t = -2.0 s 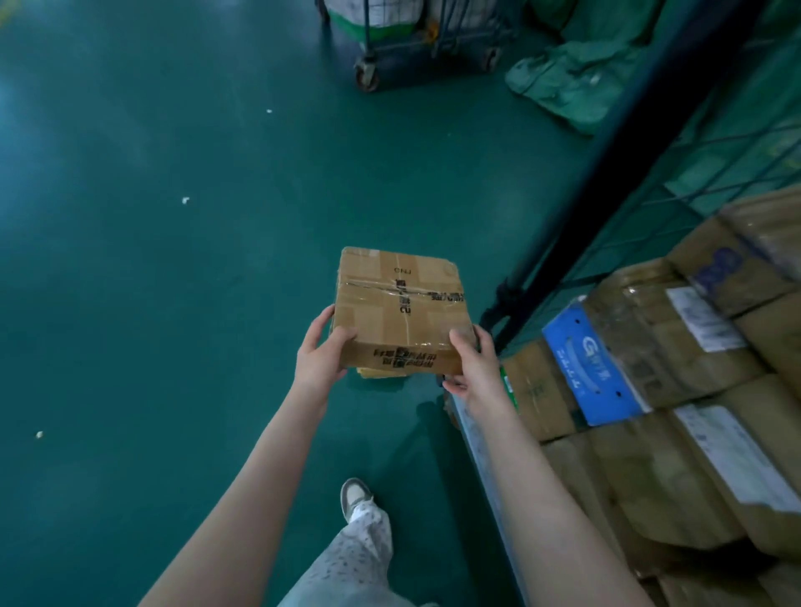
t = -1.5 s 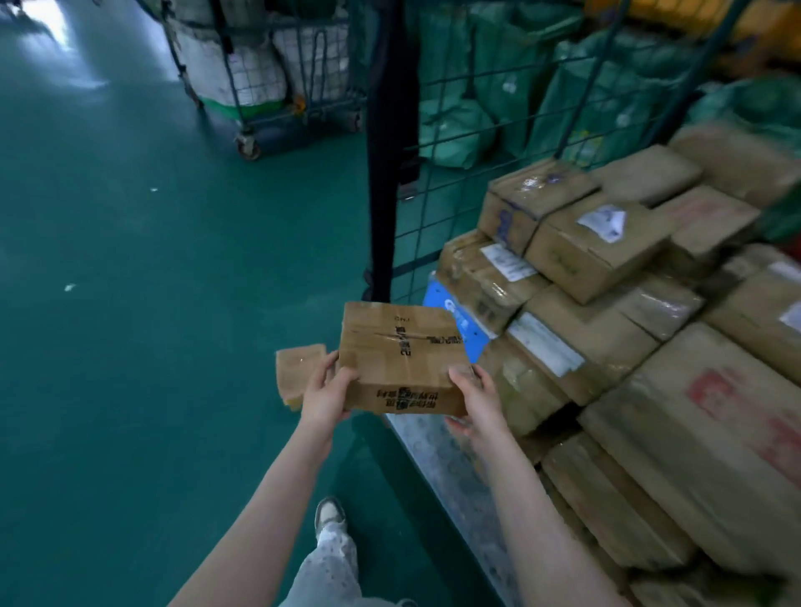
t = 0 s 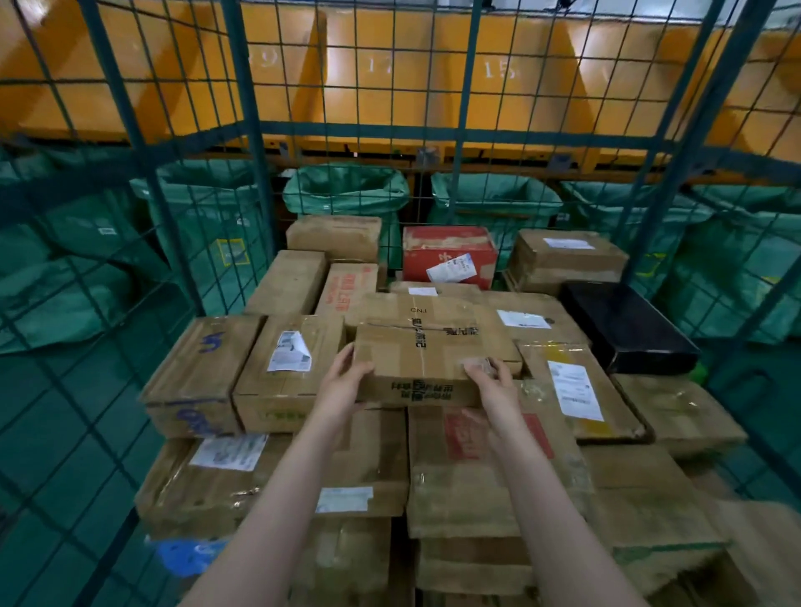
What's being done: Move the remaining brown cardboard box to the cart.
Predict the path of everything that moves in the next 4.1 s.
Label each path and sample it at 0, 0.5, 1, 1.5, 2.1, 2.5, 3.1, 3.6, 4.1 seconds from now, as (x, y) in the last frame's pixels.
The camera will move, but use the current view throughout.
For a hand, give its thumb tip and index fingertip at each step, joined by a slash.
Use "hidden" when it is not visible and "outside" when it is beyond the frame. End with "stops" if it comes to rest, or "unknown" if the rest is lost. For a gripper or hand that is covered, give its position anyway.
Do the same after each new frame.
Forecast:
brown cardboard box with black printed text: (425, 347) (441, 273) (424, 262) (421, 279) (423, 282) (423, 282) (423, 282) (423, 282) hidden
left hand: (369, 359)/(355, 339) (410, 279)/(396, 273) (396, 260)/(387, 259) (395, 288)/(384, 287) (376, 288)/(373, 281) (331, 322)/(334, 315) (209, 490)/(217, 472) outside outside
right hand: (466, 361)/(483, 351) (476, 281)/(485, 280) (453, 267)/(459, 265) (450, 290)/(455, 294) (428, 297)/(423, 292) (391, 317)/(383, 313) (278, 460)/(264, 456) (196, 565)/(181, 568) outside

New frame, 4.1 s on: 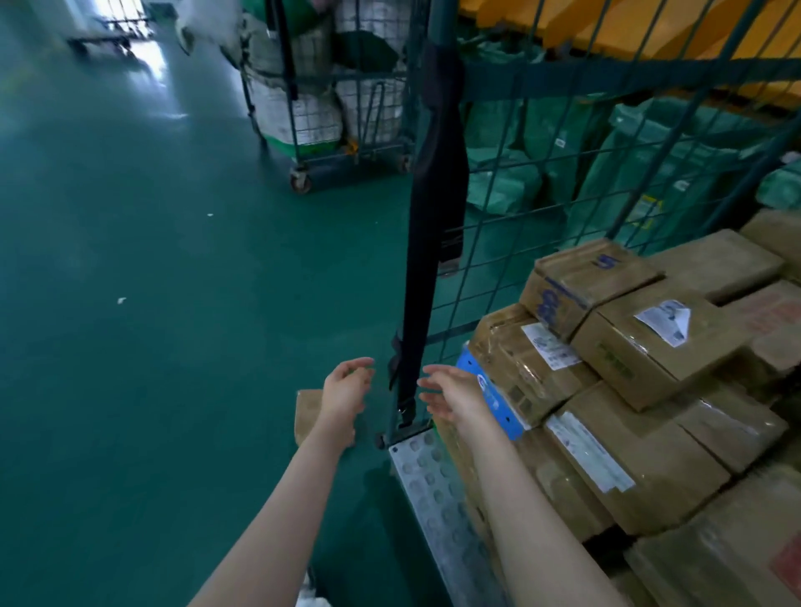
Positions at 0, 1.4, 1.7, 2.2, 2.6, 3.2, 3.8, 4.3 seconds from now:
brown cardboard box with yellow tape: (310, 417) (310, 417) (318, 412) (321, 416) (320, 408) (282, 356) (265, 329) (314, 405)
left hand: (364, 372)/(373, 361) (281, 394)/(286, 391) (293, 419)/(291, 417) (301, 421)/(301, 426) (302, 414)/(302, 418) (255, 364)/(255, 368) (226, 327)/(231, 339) (269, 400)/(273, 412)
right hand: (432, 378)/(422, 370) (334, 398)/(331, 393) (345, 416)/(346, 412) (332, 417)/(354, 418) (331, 412)/(343, 415) (295, 362)/(304, 366) (283, 333)/(299, 345) (334, 412)/(350, 427)

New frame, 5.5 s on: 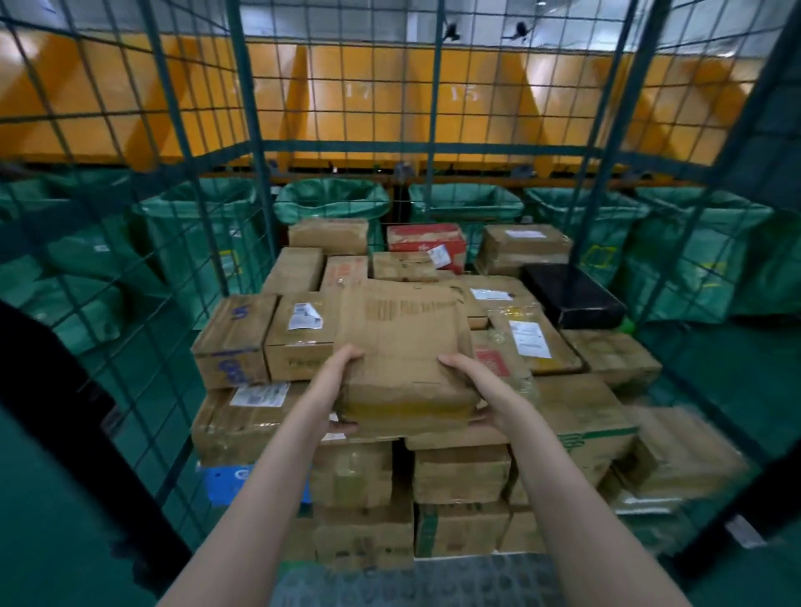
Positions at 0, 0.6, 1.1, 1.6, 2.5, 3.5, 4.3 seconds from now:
brown cardboard box with yellow tape: (404, 348) (564, 322) (627, 331) (580, 281) (487, 239) (535, 255) (522, 271)
small cardboard box with black patches: (407, 427) (544, 398) (607, 406) (562, 346) hidden (451, 274) (451, 274)
left hand: (362, 350)/(360, 367) (538, 318)/(527, 335) (603, 318)/(590, 335) (562, 263)/(550, 282) (475, 225)/(465, 237) (515, 248)/(517, 255) (509, 268)/(488, 267)
right hand: (440, 355)/(452, 368) (606, 326)/(611, 345) (664, 333)/(665, 351) (607, 281)/(607, 298) (507, 239)/(505, 251) (554, 253)/(557, 262) (548, 266)/(551, 271)

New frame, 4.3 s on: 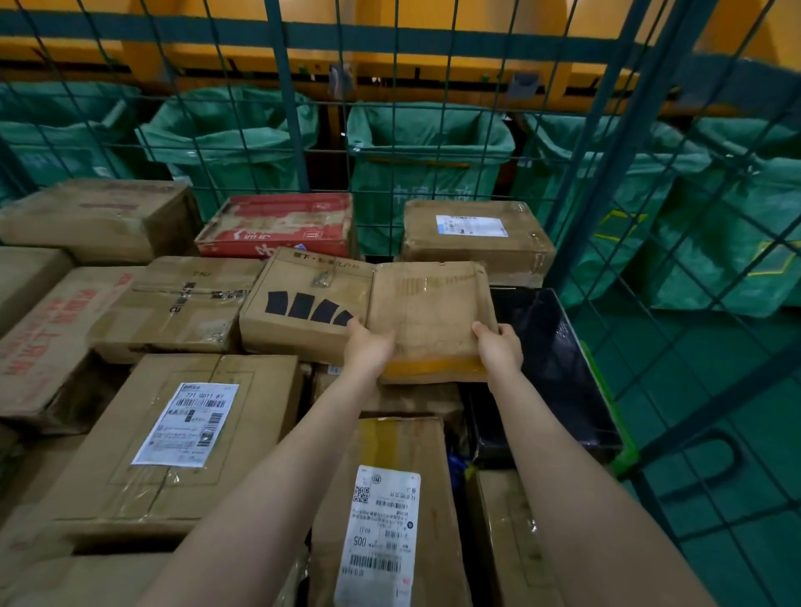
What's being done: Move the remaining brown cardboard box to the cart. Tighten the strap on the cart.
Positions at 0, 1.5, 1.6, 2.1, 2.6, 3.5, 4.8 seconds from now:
left hand: (391, 328)/(357, 314) (418, 382)/(424, 364) (422, 400)/(430, 381) (506, 578)/(531, 562) outside outside outside
right hand: (479, 321)/(490, 323) (524, 401)/(526, 384) (533, 426)/(534, 405) outside outside outside outside

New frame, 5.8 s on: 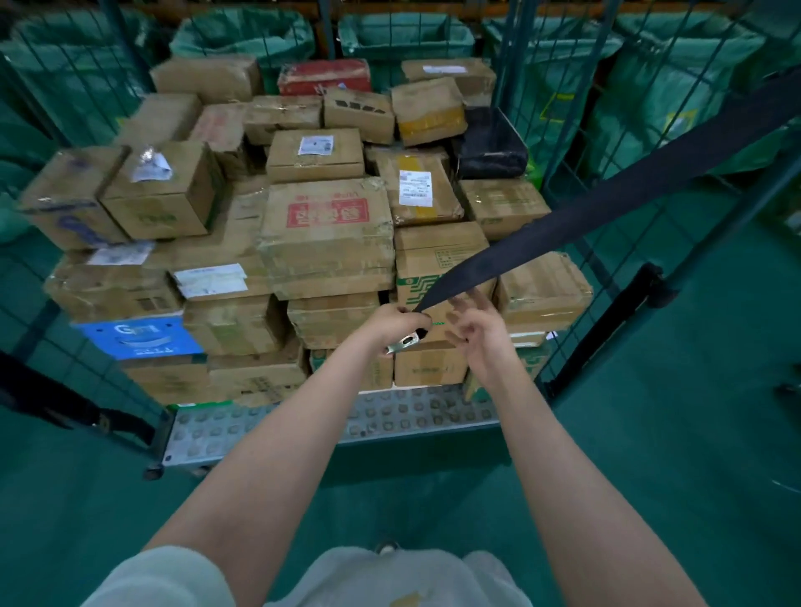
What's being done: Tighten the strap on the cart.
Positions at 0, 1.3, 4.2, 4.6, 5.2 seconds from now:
black strap with metal buckle: (601, 207) (499, 189) (412, 159) (449, 137) (597, 140)
left hand: (428, 324)/(420, 324) (143, 324)/(163, 320) outside (139, 212)/(151, 198) (304, 243)/(315, 233)
right hand: (446, 318)/(454, 287) (266, 238)/(299, 252) (256, 162)/(303, 204) (259, 150)/(291, 181) (289, 209)/(314, 221)

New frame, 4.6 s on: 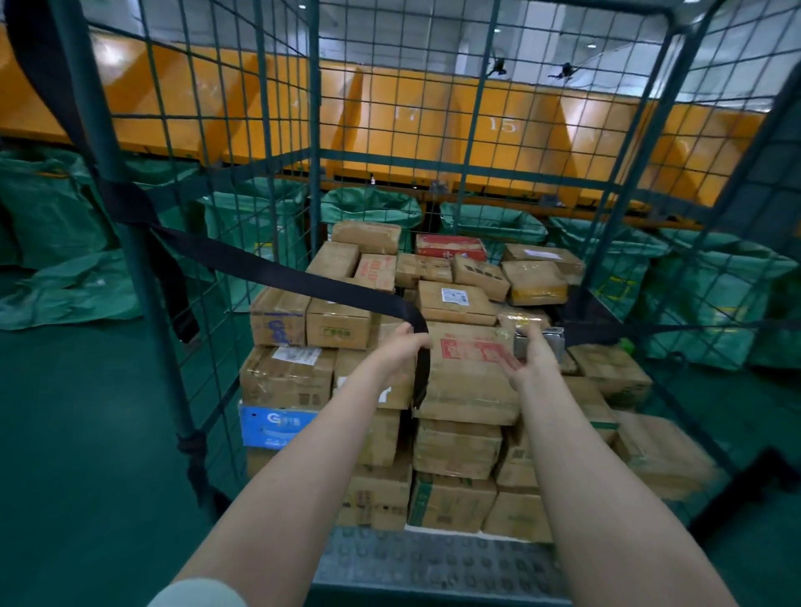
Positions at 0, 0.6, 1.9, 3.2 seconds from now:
black strap with metal buckle: (651, 329) (793, 356) outside (753, 389)
black strap with latch tongue: (282, 277) (355, 301) (407, 368) (390, 355)
left hand: (432, 342)/(421, 331) (550, 384)/(544, 376) (554, 372)/(538, 371) (529, 413)/(533, 419)
right hand: (519, 317)/(520, 336) (533, 357)/(536, 367) (586, 383)/(580, 386) (540, 421)/(546, 424)

